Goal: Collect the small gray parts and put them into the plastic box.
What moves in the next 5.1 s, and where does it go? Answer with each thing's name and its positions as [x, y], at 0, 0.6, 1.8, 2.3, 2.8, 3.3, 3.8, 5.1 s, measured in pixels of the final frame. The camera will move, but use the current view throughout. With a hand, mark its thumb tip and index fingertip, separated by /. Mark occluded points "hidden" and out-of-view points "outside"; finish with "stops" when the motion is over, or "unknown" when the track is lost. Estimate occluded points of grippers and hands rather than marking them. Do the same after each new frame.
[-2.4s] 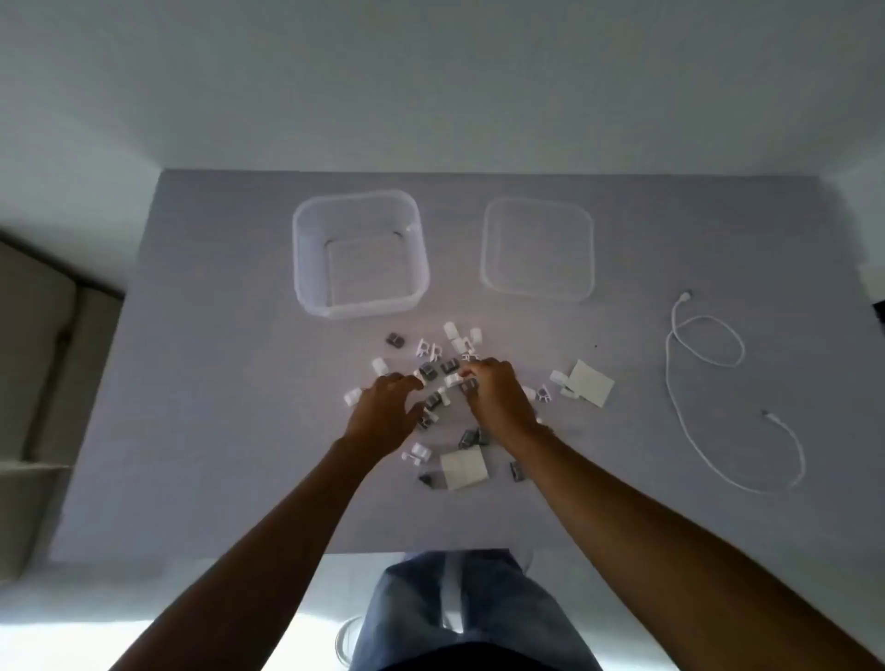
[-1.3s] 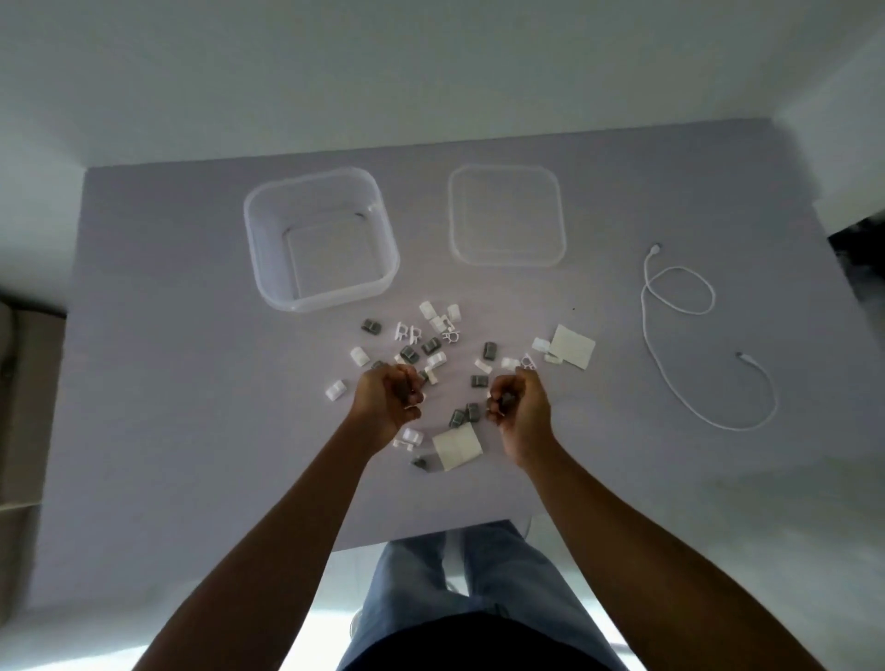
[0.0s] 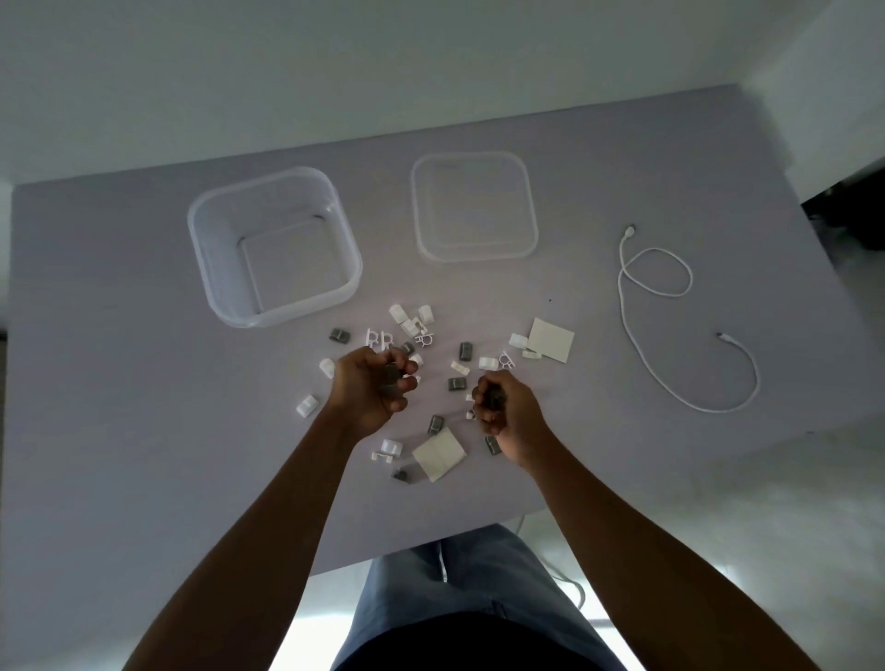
handful of small gray clips: [391, 375] [379, 362] hidden hidden [364, 338] [301, 366] hidden [259, 269]
handful of small gray clips: [494, 397] [456, 385] [468, 345] [473, 347] [464, 332] [407, 350] [357, 383] [320, 265]
left hand: [387, 364]/[396, 369] [392, 365]/[370, 359] [407, 342]/[395, 346] [411, 337]/[397, 350] [366, 321]/[377, 328] [319, 329]/[309, 352] [324, 336]/[329, 334] [274, 270]/[259, 278]
right hand: [487, 376]/[481, 391] [448, 387]/[452, 379] [458, 347]/[468, 350] [466, 347]/[478, 356] [462, 320]/[457, 327] [380, 324]/[390, 346] [347, 379]/[358, 376] [317, 254]/[304, 253]

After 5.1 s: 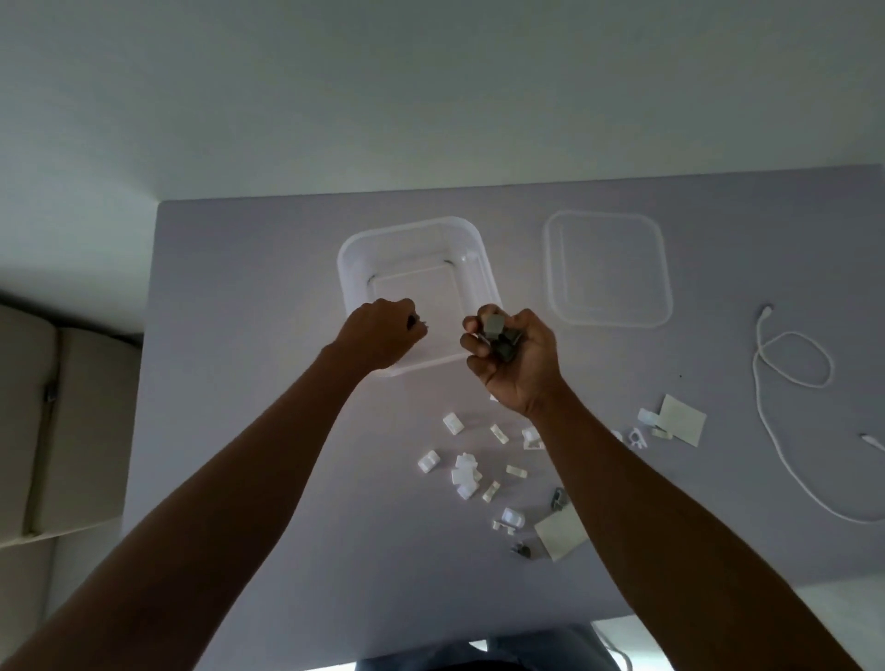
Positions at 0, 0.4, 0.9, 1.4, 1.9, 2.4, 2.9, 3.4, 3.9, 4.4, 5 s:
clear plastic box: [419, 293] [419, 293] [419, 293] [428, 304] [431, 319] stops
handful of small gray clips: [412, 321] [412, 333] [411, 348] hidden hidden hidden hidden hidden hidden hidden hidden
handful of small gray clips: [499, 336] [484, 302] [428, 319] [387, 343] [400, 364] hidden hidden hidden hidden hidden hidden
handful of small gray clips: hidden hidden hidden hidden hidden hidden hidden [660, 492] [622, 535] [632, 534] [659, 522]
left hand: [423, 322]/[403, 327] [420, 351]/[403, 351] [397, 322]/[399, 317] [354, 309]/[346, 296] [355, 325]/[353, 313] [415, 317]/[395, 292] [617, 460]/[620, 443] [631, 461]/[625, 457] [608, 473]/[625, 477] [620, 488]/[598, 482] [604, 459]/[607, 466]
right hand: [498, 324]/[484, 321] [477, 279]/[461, 288] [423, 303]/[417, 312] [380, 356]/[382, 339] [406, 377]/[406, 350] [460, 348]/[454, 327] [646, 460]/[649, 457] [643, 494]/[653, 481] [612, 538]/[619, 516] [623, 527]/[628, 514] [672, 514]/[657, 497]

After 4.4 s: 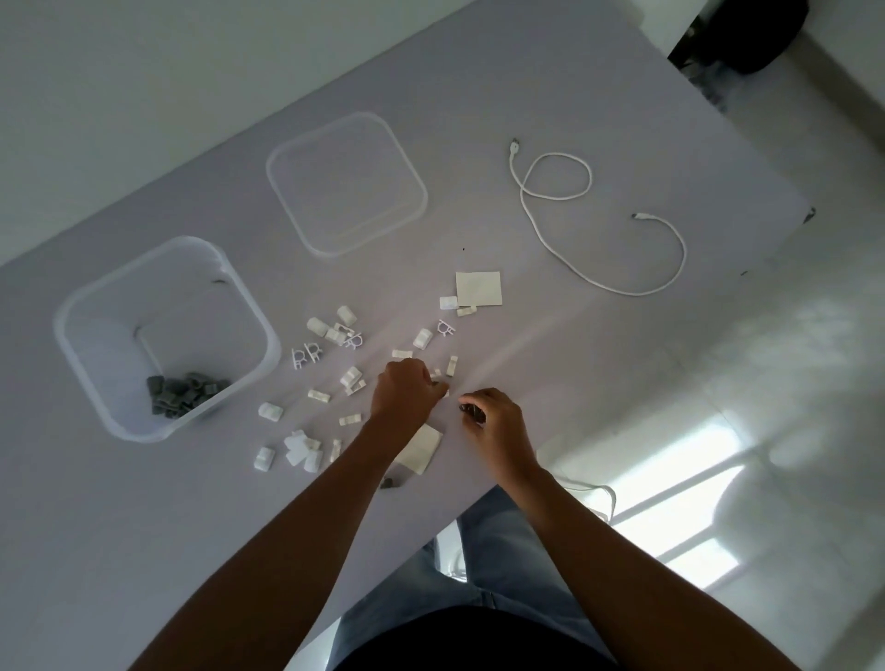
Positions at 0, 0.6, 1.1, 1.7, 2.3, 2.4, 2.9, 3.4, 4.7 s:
clear plastic box: [166, 339] [166, 339] [166, 339] [166, 339] [166, 339] [166, 339] [166, 339] [166, 339] [191, 344]
handful of small gray clips: [400, 379] [386, 375] [359, 403] [382, 480] [145, 412] [131, 389] [204, 388] hidden hidden
handful of small gray clips: [473, 412] [465, 394] [417, 411] [408, 405] [296, 349] [277, 338] [212, 345] [178, 371] hidden
left hand: [442, 380]/[426, 386] [391, 369]/[393, 374] [390, 406]/[372, 417] [391, 481]/[381, 468] [135, 386]/[160, 389] [114, 351]/[140, 375] [198, 378]/[191, 386] [90, 366]/[82, 352] [84, 399]/[79, 385]
right hand: [463, 411]/[463, 398] [471, 381]/[457, 374] [392, 414]/[408, 411] [392, 405]/[403, 410] [295, 328]/[269, 345] [259, 309]/[241, 330] [197, 319]/[189, 337] [165, 361]/[173, 371] [196, 400]/[195, 391]

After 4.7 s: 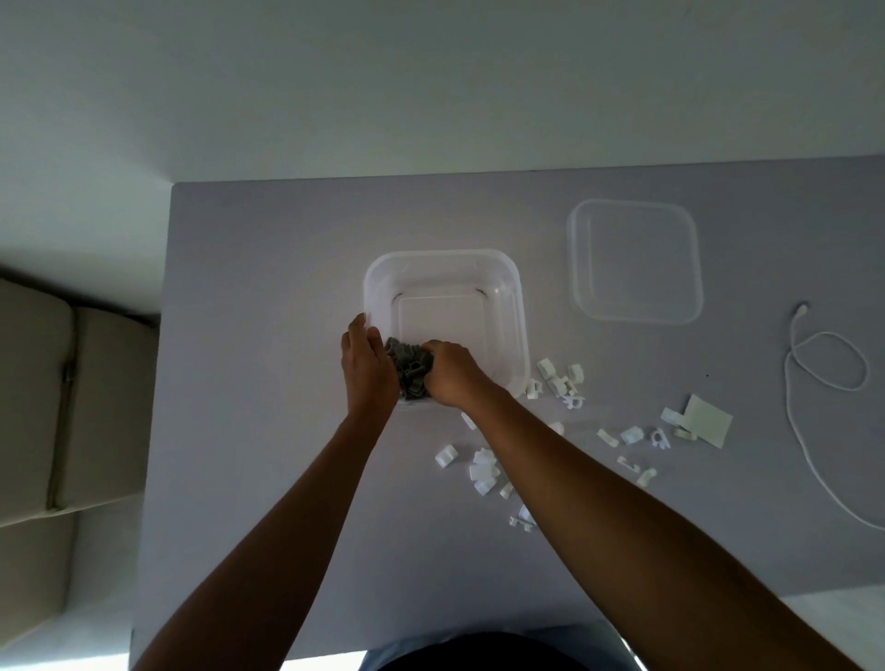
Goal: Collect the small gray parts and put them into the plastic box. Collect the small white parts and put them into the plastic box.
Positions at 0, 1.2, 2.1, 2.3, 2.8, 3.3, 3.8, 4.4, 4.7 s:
handful of small white clips: hidden [550, 370] [561, 408] [536, 426] [509, 430] [483, 433] [442, 445] [441, 451] [436, 452]
handful of small white clips: hidden [572, 391] [605, 409] [605, 409] [597, 412] [581, 423] [563, 436] [537, 447] [524, 452]
left hand: [368, 332]/[360, 315] [533, 414]/[553, 377] [554, 400]/[566, 395] [543, 405]/[546, 424] [491, 415]/[460, 425] [480, 436]/[489, 441] [450, 426]/[459, 440] [459, 450]/[429, 445] [446, 446]/[439, 459]
right hand: [430, 377]/[426, 366] [573, 410]/[574, 365] [603, 423]/[599, 396] [604, 423]/[601, 403] [595, 420]/[589, 404] [584, 409]/[581, 431] [556, 436]/[556, 432] [527, 430]/[546, 459] [499, 450]/[497, 453]

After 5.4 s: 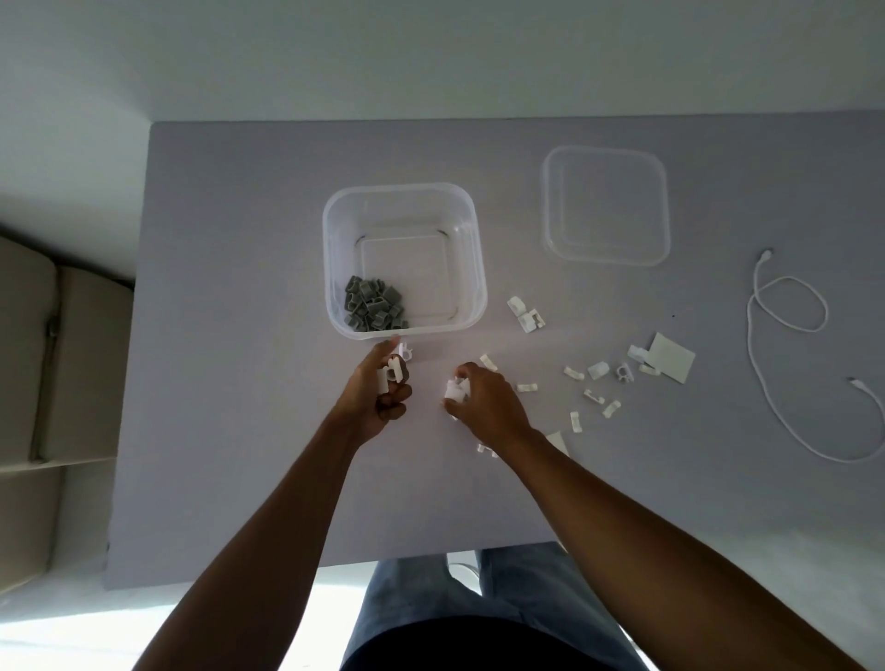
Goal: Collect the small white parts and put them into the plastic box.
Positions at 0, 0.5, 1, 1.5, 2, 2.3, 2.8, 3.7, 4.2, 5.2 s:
handful of small white clips: [390, 374] [389, 388] [400, 355] [398, 346] [365, 266] [368, 252] [408, 260] hidden hidden hidden
handful of small white clips: [456, 389] [469, 371] [489, 365] [498, 345] [441, 287] [425, 294] [432, 298] hidden hidden hidden
handful of small white clips: hidden hidden hidden hidden hidden hidden hidden [519, 306] [514, 325] [723, 396]
left hand: [403, 352]/[401, 373] [392, 371]/[390, 377] [408, 357]/[393, 357] [403, 337]/[414, 336] [365, 228]/[378, 257] [370, 225]/[376, 248] [406, 224]/[412, 251] [466, 291]/[455, 297] [476, 285]/[469, 274] [626, 391]/[629, 363]
right hand: [446, 401]/[458, 379] [448, 372]/[458, 369] [483, 351]/[474, 360] [496, 318]/[482, 323] [432, 274]/[426, 282] [424, 308]/[426, 305] [441, 301]/[428, 293] [522, 321]/[520, 297] [522, 332]/[515, 321] [728, 392]/[724, 383]

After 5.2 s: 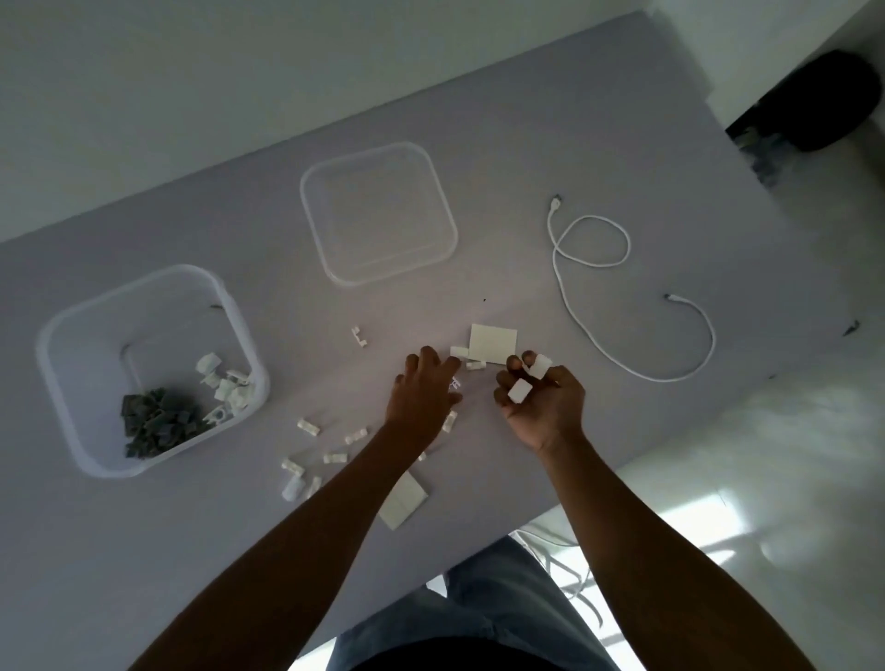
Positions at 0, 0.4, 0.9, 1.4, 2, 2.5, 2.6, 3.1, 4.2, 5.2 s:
handful of small white clips: [454, 383] [439, 362] [386, 358] [336, 422] [282, 489] [214, 472] [173, 455] [125, 378] [239, 382] hidden
handful of small white clips: [528, 378] [513, 374] [463, 352] [408, 410] [348, 504] [328, 493] [303, 471] [185, 386] hidden hidden
small narrow white clip: [359, 336] [359, 336] [359, 336] [359, 336] [359, 336] [359, 336] [359, 336] [359, 336] [359, 336] [403, 367]
left hand: [457, 395]/[452, 366] [439, 367]/[440, 358] [376, 344]/[391, 342] [281, 426]/[281, 447] [292, 490]/[278, 486] [205, 465]/[208, 492] [164, 450]/[176, 467] [121, 385]/[142, 395] [233, 391]/[233, 377] [299, 440]/[319, 421]
right hand: [532, 371]/[524, 365] [519, 346]/[497, 361] [461, 355]/[461, 350] [405, 397]/[395, 408] [333, 509]/[340, 491] [312, 490]/[323, 486] [288, 472]/[294, 474] [190, 415]/[199, 401] [265, 387]/[257, 378] [401, 375]/[388, 369]

